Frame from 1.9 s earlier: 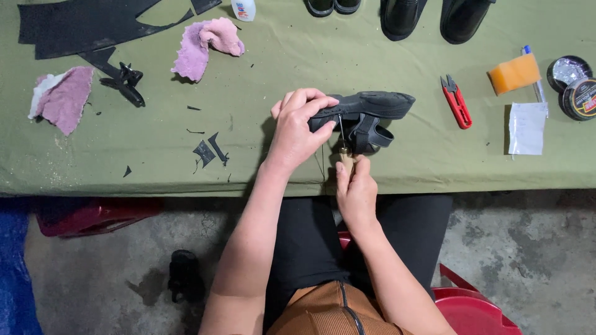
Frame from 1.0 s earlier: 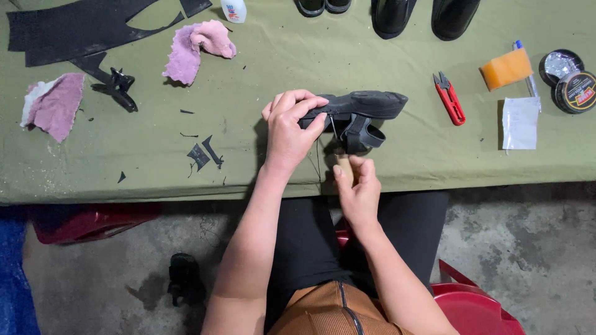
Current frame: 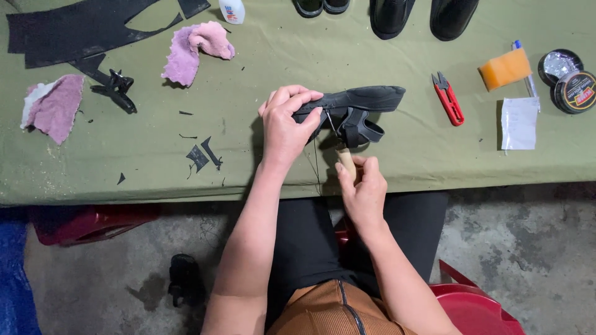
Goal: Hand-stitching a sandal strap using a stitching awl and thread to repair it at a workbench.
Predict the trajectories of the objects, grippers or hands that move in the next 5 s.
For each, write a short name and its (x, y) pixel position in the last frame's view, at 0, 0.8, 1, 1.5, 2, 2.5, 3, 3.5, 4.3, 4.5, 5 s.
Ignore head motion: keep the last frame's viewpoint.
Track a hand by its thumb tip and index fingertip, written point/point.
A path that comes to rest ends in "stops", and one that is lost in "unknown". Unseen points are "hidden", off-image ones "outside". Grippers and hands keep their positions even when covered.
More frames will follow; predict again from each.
black strapped sandal: (343, 106) (344, 108) (343, 109) (349, 108) (348, 110) (344, 113) (343, 114) (343, 111) (341, 94) stops
left hand: (320, 111)/(320, 97) (315, 120)/(322, 101) (319, 125)/(322, 103) (329, 121)/(337, 114) (325, 114)/(326, 116) (321, 118)/(322, 109) (329, 125)/(328, 107) (325, 117)/(325, 103) (316, 101)/(315, 85) stops
right hand: (336, 167)/(351, 162) (343, 166)/(336, 168) (342, 167)/(334, 168) (348, 165)/(332, 167) (343, 168)/(333, 171) (335, 173)/(336, 171) (328, 178)/(350, 174) (333, 169)/(330, 172) (336, 157)/(343, 157) (348, 155)/(337, 162) (337, 158)/(355, 152)

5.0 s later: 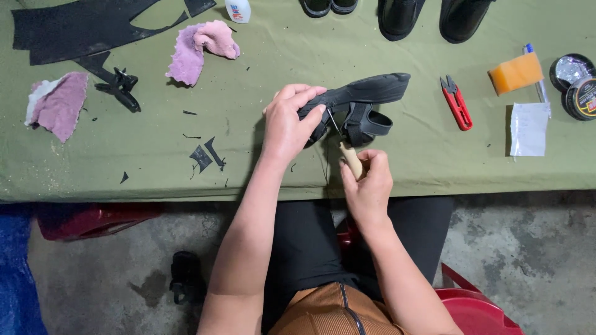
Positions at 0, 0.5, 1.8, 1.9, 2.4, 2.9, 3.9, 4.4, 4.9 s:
wooden-handled stitching awl: (347, 152) (339, 149) (352, 144) (353, 145) (348, 147) (345, 150) (352, 150) (365, 135) (358, 136)
left hand: (322, 109)/(324, 92) (321, 111)/(321, 91) (323, 108)/(321, 89) (323, 108)/(321, 89) (322, 109)/(321, 90) (323, 111)/(322, 92) (322, 112)/(320, 91) (323, 116)/(324, 94) (324, 107)/(329, 103)
right hand: (342, 163)/(361, 157) (342, 163)/(347, 153) (370, 151)/(363, 145) (370, 153)/(363, 146) (351, 162)/(357, 151) (351, 164)/(352, 155) (356, 168)/(368, 157) (383, 142)/(395, 139) (372, 152)/(384, 138)

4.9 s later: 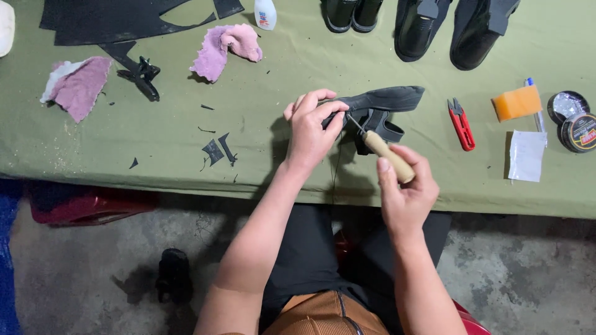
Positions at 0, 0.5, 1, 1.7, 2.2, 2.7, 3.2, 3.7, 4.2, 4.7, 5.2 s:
wooden-handled stitching awl: (373, 141) (375, 137) (373, 136) (377, 142) (381, 136) (392, 84) (389, 87) (396, 115) (389, 129) (392, 151) (471, 128)
right hand: (386, 157)/(398, 145) (381, 161)/(392, 145) (380, 164)/(381, 150) (391, 168)/(385, 155) (395, 156)/(411, 141) (412, 65)/(416, 61) (415, 75)/(424, 63) (430, 117)/(439, 112) (425, 136)/(423, 139) (436, 137)/(430, 141) (476, 154)/(483, 162)

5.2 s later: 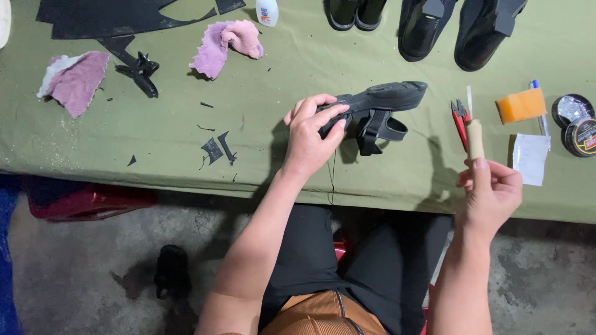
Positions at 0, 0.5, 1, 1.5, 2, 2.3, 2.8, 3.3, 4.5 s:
wooden-handled stitching awl: (474, 132) (442, 121) (439, 116) stops
black thread: (332, 173) (332, 173) (336, 166) (394, 175) (416, 147) (411, 139) (406, 138) (407, 138) (408, 127)
left hand: (340, 123)/(347, 111) (329, 131)/(354, 114) (333, 131)/(346, 99) (337, 133)/(348, 111) (340, 123)/(355, 106) (341, 120)/(354, 103) (340, 118)/(354, 103) (340, 118)/(354, 103) (328, 108)/(344, 90)
right hand: (479, 158)/(485, 166) (445, 144)/(461, 142) (335, 172)/(350, 148) (402, 160)/(398, 155) (430, 118)/(430, 122) (433, 110)/(435, 113) (432, 109)/(439, 113) (434, 107)/(442, 111) (416, 128)/(433, 101)

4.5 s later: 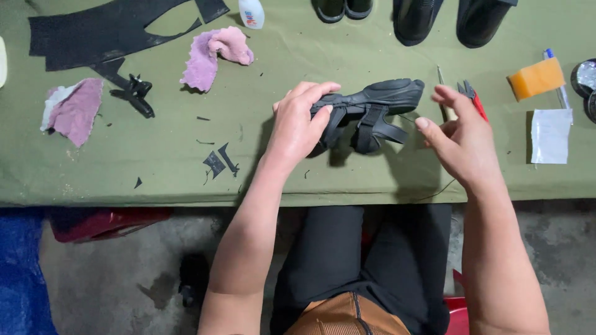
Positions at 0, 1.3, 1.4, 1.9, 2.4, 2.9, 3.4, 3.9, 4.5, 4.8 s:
black strapped sandal: (358, 107) (347, 160) (347, 159) (347, 156) (348, 154) (351, 153) (347, 154) stops
black thread: (413, 121) (473, 154) (474, 153) (475, 152) (477, 153) (478, 156) (477, 159) stops
left hand: (325, 111)/(339, 89) (334, 154)/(341, 130) (334, 154)/(341, 129) (334, 150)/(341, 126) (333, 151)/(340, 124) (335, 149)/(342, 125) (333, 153)/(338, 127) (332, 152)/(335, 125) stops
right hand: (420, 122)/(437, 89) (364, 153)/(365, 149) (365, 152)/(366, 149) (366, 150)/(368, 148) (366, 150)/(368, 148) (368, 148)/(372, 150) (364, 151)/(368, 148) stops

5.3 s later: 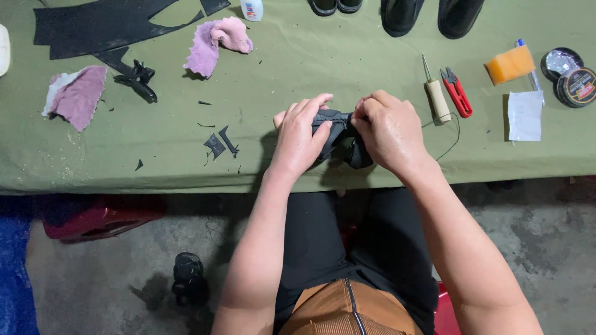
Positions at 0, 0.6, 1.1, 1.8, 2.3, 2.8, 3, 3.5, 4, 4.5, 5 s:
black strapped sandal: (342, 129) (347, 132) (348, 130) (349, 126) (347, 129) (356, 132) (356, 126) (354, 114) (353, 125) (354, 122) (350, 114)
wooden-handled stitching awl: (433, 88) (433, 88) (433, 88) (433, 88) (433, 88) (433, 88) (433, 88) (433, 88) (433, 88) (433, 85) (456, 106)
black thread: (457, 126) (457, 120) (457, 117) (458, 111) (457, 112) (447, 120) (445, 119) (358, 183) (350, 192) (344, 177) (338, 163)
left hand: (329, 125)/(331, 97) (332, 136)/(339, 105) (335, 140)/(337, 110) (336, 139)/(340, 113) (336, 140)/(339, 117) (335, 137)/(339, 116) (330, 132)/(343, 117) (322, 127)/(342, 114) (319, 136)/(338, 139) (322, 129)/(333, 129) (325, 122)/(328, 109)
right hand: (358, 123)/(361, 121) (363, 129)/(366, 127) (360, 124)/(363, 122) (360, 124)/(364, 122) (361, 130)/(365, 126) (385, 160)/(383, 155) (403, 159)/(404, 156) (374, 218)/(370, 215) (367, 220)/(367, 217) (433, 112)/(445, 98) (453, 113)/(446, 107)

